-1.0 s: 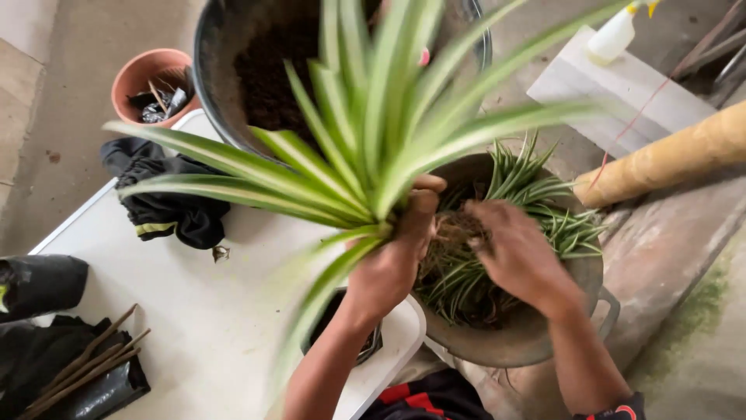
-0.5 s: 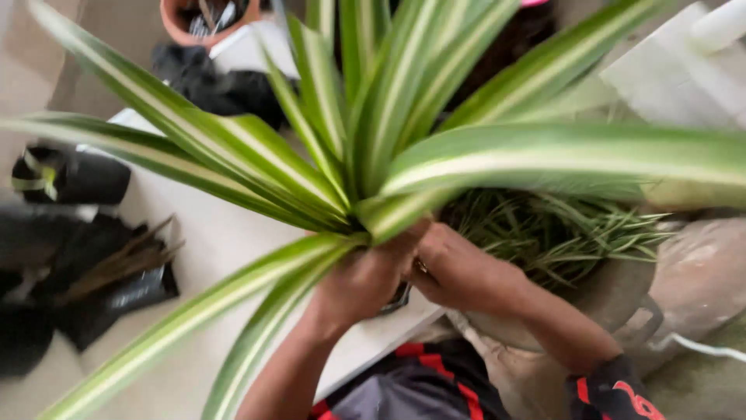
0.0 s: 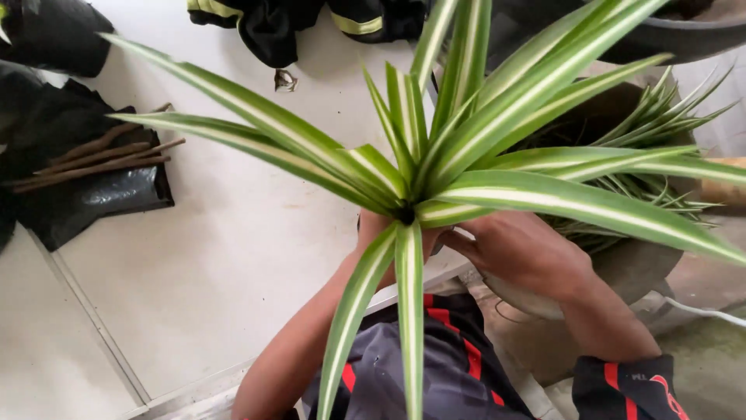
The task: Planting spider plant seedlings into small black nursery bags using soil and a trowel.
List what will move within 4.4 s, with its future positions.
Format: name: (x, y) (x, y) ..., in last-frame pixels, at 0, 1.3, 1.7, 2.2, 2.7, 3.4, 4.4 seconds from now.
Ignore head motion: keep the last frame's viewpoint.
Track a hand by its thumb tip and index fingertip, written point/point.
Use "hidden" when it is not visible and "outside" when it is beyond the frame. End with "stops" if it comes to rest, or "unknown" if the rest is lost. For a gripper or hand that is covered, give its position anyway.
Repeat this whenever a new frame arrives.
variegated spider plant seedling: (407, 204) (367, 222) (390, 213) (411, 217) (412, 234) (412, 230) (445, 245)
small black nursery bag: (402, 227) (402, 227) (402, 227) (402, 227) (387, 212) stops
left hand: (418, 211)/(418, 194) (361, 238)/(361, 219) (398, 237)/(398, 210) (410, 237)/(411, 206) (410, 238)/(422, 221) (412, 235)/(414, 230) (392, 259)/(414, 240)
right hand: (435, 236)/(433, 219) (410, 209)/(441, 230) (457, 210)/(462, 225) (439, 222)/(448, 217) (446, 202)/(453, 176) (434, 209)/(446, 197) (393, 201)/(382, 201)

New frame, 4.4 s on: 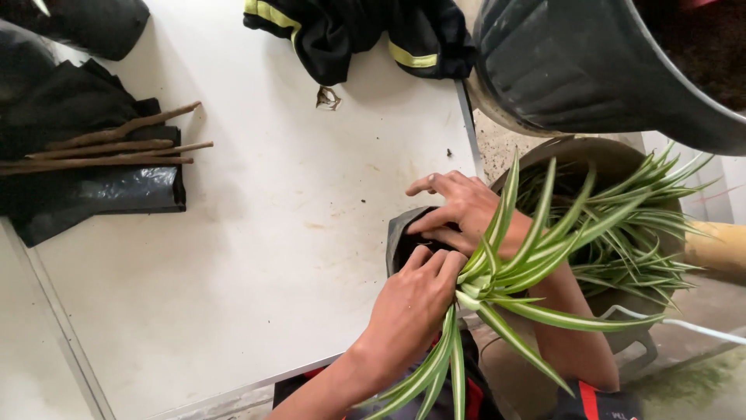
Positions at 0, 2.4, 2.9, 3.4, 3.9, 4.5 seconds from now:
variegated spider plant seedling: (480, 286) (457, 251) (449, 245) (454, 258) (442, 276) (407, 181)
small black nursery bag: (420, 243) (426, 260) (426, 260) (426, 260) (452, 258) (436, 181)
left hand: (420, 294)/(449, 278) (451, 256)/(447, 262) (456, 253)/(441, 255) (462, 254)/(449, 250) (461, 278)/(440, 248) (438, 177)/(404, 135)

